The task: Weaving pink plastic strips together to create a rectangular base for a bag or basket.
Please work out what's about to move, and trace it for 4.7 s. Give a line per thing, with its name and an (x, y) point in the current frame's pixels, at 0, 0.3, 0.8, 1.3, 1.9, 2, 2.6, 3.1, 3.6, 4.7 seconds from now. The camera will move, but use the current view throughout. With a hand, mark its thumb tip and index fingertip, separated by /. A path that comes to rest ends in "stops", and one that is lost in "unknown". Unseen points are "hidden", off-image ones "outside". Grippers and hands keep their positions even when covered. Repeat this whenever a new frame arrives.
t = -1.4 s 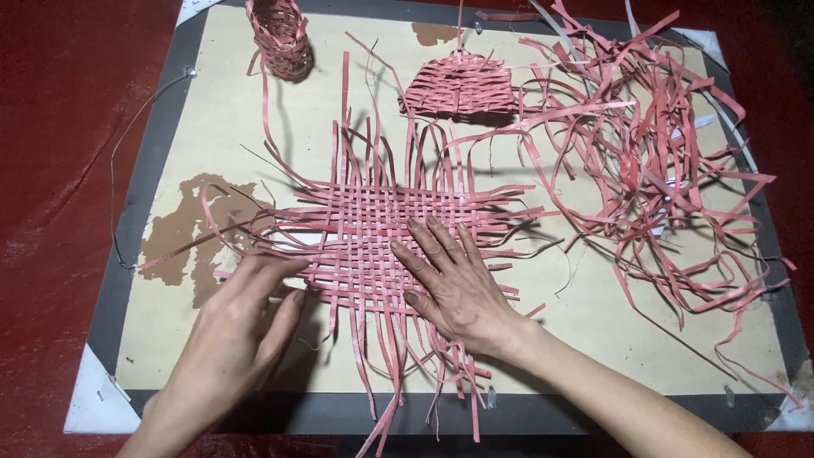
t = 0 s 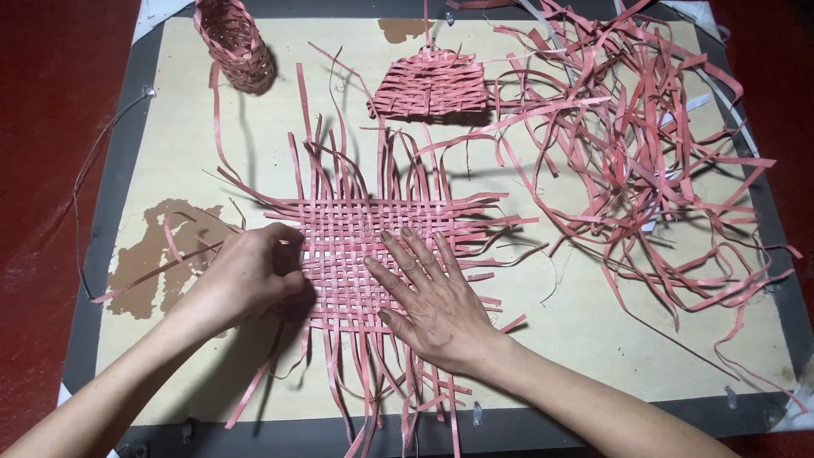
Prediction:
left hand: (306, 281)/(300, 247) (303, 276)/(300, 243) (221, 369)/(232, 335) (285, 363)/(284, 337) (292, 359)/(298, 337) (292, 359)/(300, 337) (288, 353)/(287, 327) (286, 352)/(292, 328) (291, 353)/(296, 327) (308, 377)/(303, 342)
right hand: (383, 313)/(364, 262) (383, 315)/(363, 264) (317, 255)/(297, 227) (312, 240)/(291, 219) (317, 239)/(299, 213) (317, 236)/(298, 212) (307, 241)/(288, 221) (295, 268)/(287, 252) (300, 260)/(293, 250) (299, 265)/(301, 253)

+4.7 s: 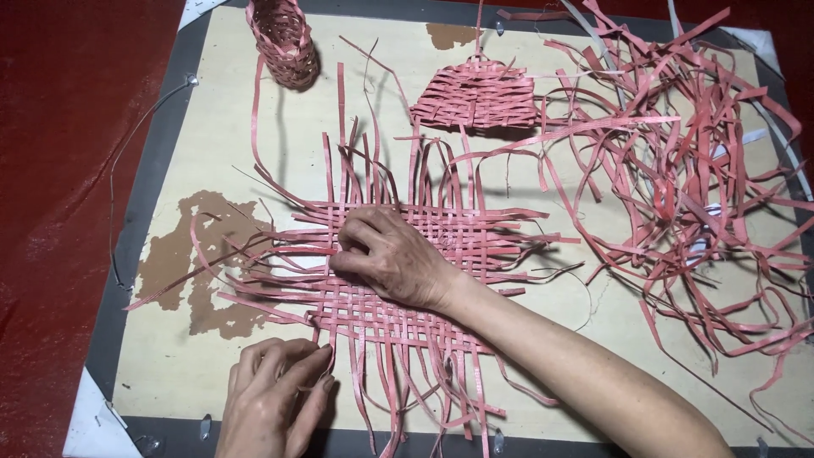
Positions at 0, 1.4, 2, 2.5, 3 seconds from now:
flat woven pink strip base: (399, 275) (398, 276) (400, 275) (395, 295) (398, 276)
left hand: (331, 385)/(329, 349) (329, 380)/(325, 339) (335, 395)/(328, 334) (302, 353)/(311, 304) (301, 322)/(324, 254)
right hand: (332, 271)/(336, 259) (335, 273)/(335, 270) (329, 270)/(332, 257) (476, 271)/(461, 249) (429, 299)/(447, 239)

